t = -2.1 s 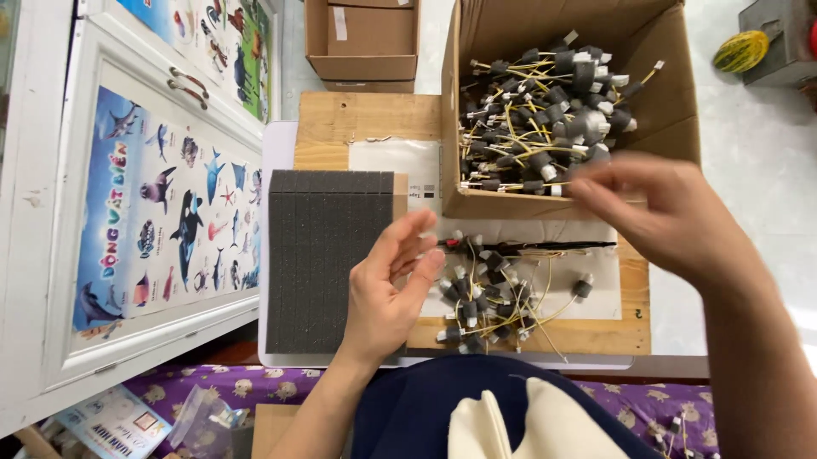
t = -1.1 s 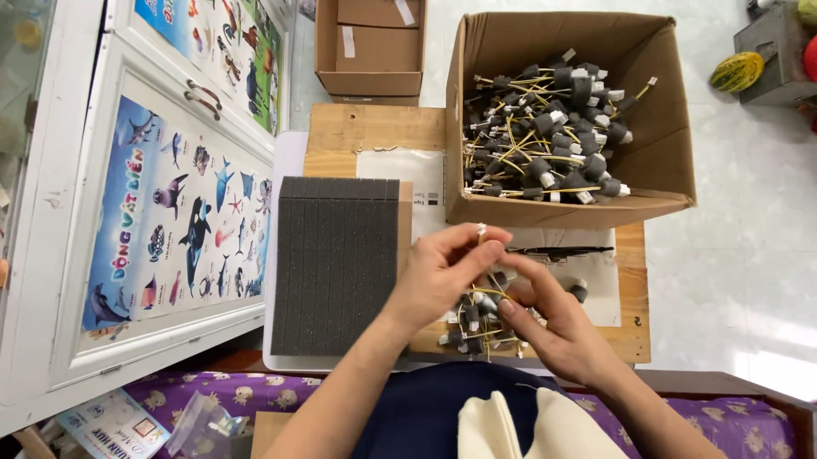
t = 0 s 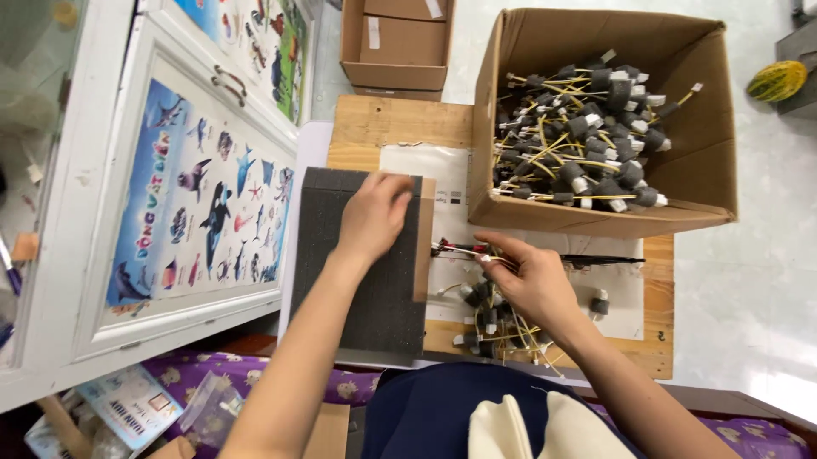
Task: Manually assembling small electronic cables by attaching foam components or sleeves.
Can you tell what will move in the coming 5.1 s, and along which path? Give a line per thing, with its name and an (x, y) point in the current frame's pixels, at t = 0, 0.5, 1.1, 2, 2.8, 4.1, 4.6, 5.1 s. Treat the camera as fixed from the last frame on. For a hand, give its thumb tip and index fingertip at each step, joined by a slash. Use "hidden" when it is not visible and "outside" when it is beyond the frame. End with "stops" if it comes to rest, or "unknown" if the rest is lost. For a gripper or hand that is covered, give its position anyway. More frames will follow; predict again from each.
yellow wire cable with white connectors: (477, 254) (478, 254) (475, 253) (482, 254) (495, 258) (503, 288) (512, 285) (535, 233)
small gray foam strip: (416, 186) (418, 184) (404, 214) (461, 262) (465, 247) (484, 277) (491, 287) (559, 270)
left hand: (409, 198)/(412, 185) (413, 195)/(418, 181) (408, 232)/(399, 220) (454, 274)/(455, 273) (408, 243)/(478, 256) (454, 257)/(486, 254) (492, 303)/(485, 225) (487, 211)/(498, 189)
right hand: (481, 260)/(479, 237) (484, 261)/(480, 241) (483, 260)/(480, 241) (483, 258)/(480, 239) (492, 262)/(490, 252) (511, 298)/(506, 286) (514, 283)/(513, 295) (584, 245)/(552, 240)

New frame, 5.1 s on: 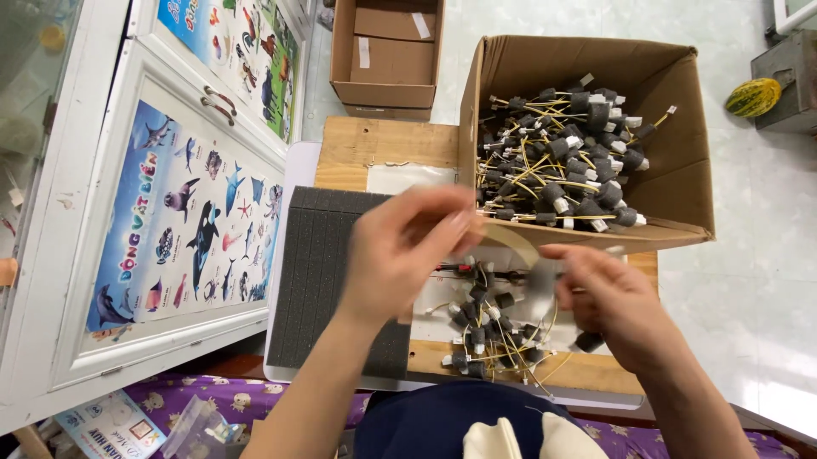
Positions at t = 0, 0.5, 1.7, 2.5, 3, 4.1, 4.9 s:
yellow wire cable with white connectors: (518, 245) (456, 256) (457, 266) (459, 267) (471, 271) (507, 294) hidden
small gray foam strip: hidden hidden (397, 252) (449, 271) (449, 266) (488, 295) hidden
left hand: (468, 224)/(479, 202) (453, 249)/(453, 238) (397, 266)/(384, 255) (447, 276)/(444, 276) (388, 249)/(455, 269) (496, 295)/(494, 236) (531, 319)/(529, 306)
right hand: (567, 255)/(537, 250) (465, 267)/(457, 250) (468, 276)/(465, 263) (468, 273)/(466, 256) (476, 281)/(473, 267) (507, 282)/(505, 297) (554, 304)/(549, 301)

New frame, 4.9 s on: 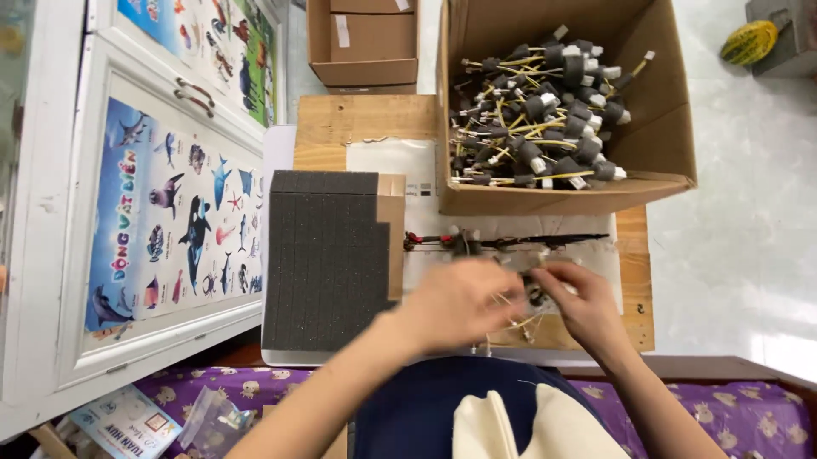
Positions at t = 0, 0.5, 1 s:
yellow wire cable with dark foam sleeve: (531, 280) (632, 294) (429, 232)
left hand: (512, 294)/(510, 282) (482, 319)/(488, 304) (436, 301)/(433, 293)
right hand: (540, 278)/(536, 276) (651, 232)/(637, 223) (425, 240)/(425, 234)

